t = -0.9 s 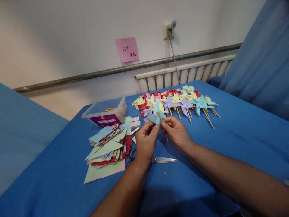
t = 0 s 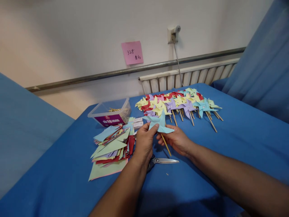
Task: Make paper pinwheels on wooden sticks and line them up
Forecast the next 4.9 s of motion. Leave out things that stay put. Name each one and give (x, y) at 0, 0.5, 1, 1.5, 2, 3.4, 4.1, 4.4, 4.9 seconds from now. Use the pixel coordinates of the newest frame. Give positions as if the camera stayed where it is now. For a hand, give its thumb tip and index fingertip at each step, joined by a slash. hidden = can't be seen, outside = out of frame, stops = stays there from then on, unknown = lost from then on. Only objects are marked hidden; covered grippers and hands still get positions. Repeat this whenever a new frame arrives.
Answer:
left hand: (161, 124)/(158, 126) (159, 124)/(157, 124) (158, 125)/(156, 124) (162, 127)/(161, 125) (164, 127)/(163, 126) (166, 128)/(164, 127) (161, 127)/(158, 127) stops
right hand: (159, 131)/(158, 131) (156, 135)/(161, 136) (156, 137)/(159, 138) (166, 122)/(164, 123) (166, 123)/(166, 125) (166, 126)/(161, 124) (160, 134)/(163, 117) (161, 133)/(162, 118) (162, 130)/(162, 121)

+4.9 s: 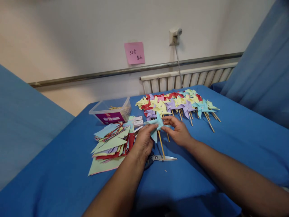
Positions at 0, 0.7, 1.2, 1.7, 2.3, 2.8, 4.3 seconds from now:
light blue paper pinwheel on a wooden stick: (158, 126) (160, 127) (161, 128) (164, 124) stops
left hand: (159, 125)/(158, 124) (163, 126)/(162, 125) (165, 127)/(164, 127) (162, 125)/(164, 125) (162, 124)/(163, 126) (162, 123)/(164, 124) (161, 122)/(162, 126)
right hand: (162, 128)/(162, 119) (161, 131)/(162, 120) (161, 128)/(163, 126) (166, 123)/(164, 122) (165, 125)/(165, 123) stops

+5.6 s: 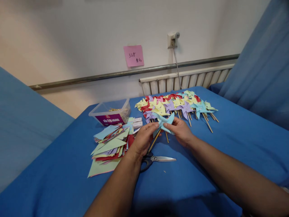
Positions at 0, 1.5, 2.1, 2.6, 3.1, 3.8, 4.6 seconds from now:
light blue paper pinwheel on a wooden stick: (163, 124) (163, 123) (164, 122) (165, 123) (162, 126) (162, 128) (157, 126)
left hand: (161, 125)/(163, 125) (158, 127)/(160, 125) (159, 129)/(161, 121) (161, 126)/(161, 123) (163, 127)/(162, 126) (163, 128)/(161, 125) (158, 125)/(155, 125)
right hand: (164, 125)/(164, 120) (163, 125)/(163, 121) (165, 123)/(164, 119) (164, 124)/(164, 120) (161, 128)/(161, 124) (165, 122)/(165, 125) (160, 129)/(163, 128)

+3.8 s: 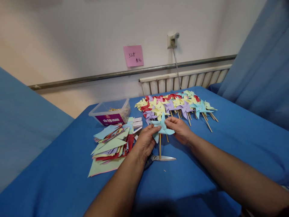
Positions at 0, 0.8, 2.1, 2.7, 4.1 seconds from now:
light blue paper pinwheel on a wooden stick: (162, 127) (157, 125) (152, 122) stops
left hand: (163, 127)/(161, 125) (158, 124)/(155, 124) (153, 122)/(150, 122) (155, 122)/(152, 121) (155, 122)/(152, 122)
right hand: (165, 122)/(165, 124) (160, 128)/(163, 128) (154, 142)/(155, 139) (159, 138)/(162, 138) (157, 137)/(161, 136)

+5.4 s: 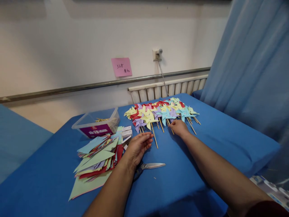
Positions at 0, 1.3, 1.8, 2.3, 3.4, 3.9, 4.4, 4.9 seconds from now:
light blue paper square with diagonal cuts: (92, 145) (92, 145) (92, 145) (92, 145) (97, 144) (91, 145) (87, 146) (139, 128)
left hand: (151, 136)/(151, 133) (153, 137)/(153, 136) (156, 140)/(155, 137) (151, 140)/(150, 141) (96, 153)/(94, 155) (90, 153)/(90, 156) (84, 152)/(82, 155) (131, 137)/(135, 135)
right hand: (170, 125)/(171, 129) (170, 124)/(171, 127) (171, 122)/(172, 125) (148, 129)/(148, 135) (144, 138)/(146, 142) (144, 140)/(146, 144) (143, 140)/(146, 145) (158, 120)/(144, 130)

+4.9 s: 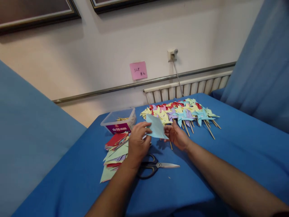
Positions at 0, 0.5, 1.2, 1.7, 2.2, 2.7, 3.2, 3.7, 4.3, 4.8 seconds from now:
light blue paper square with diagonal cuts: (156, 127) (160, 128) (157, 131) (150, 132) (153, 133) (154, 133) (154, 133) (154, 133) (160, 141) (160, 136)
left hand: (148, 134)/(152, 133) (150, 135)/(154, 135) (156, 132)/(157, 131) (151, 130)/(152, 129) (156, 133)/(157, 134) (159, 135)/(158, 132) (159, 135)/(158, 132) (159, 135)/(159, 133) (161, 143)/(161, 140) (161, 138)/(159, 136)
right hand: (173, 120)/(160, 129) (174, 118)/(163, 126) (163, 129)/(165, 130) (164, 137)/(158, 128) (162, 136)/(163, 138) (163, 135)/(164, 137) (163, 135)/(164, 137) (163, 135)/(164, 137) (163, 134)/(163, 128) (160, 135)/(163, 131)

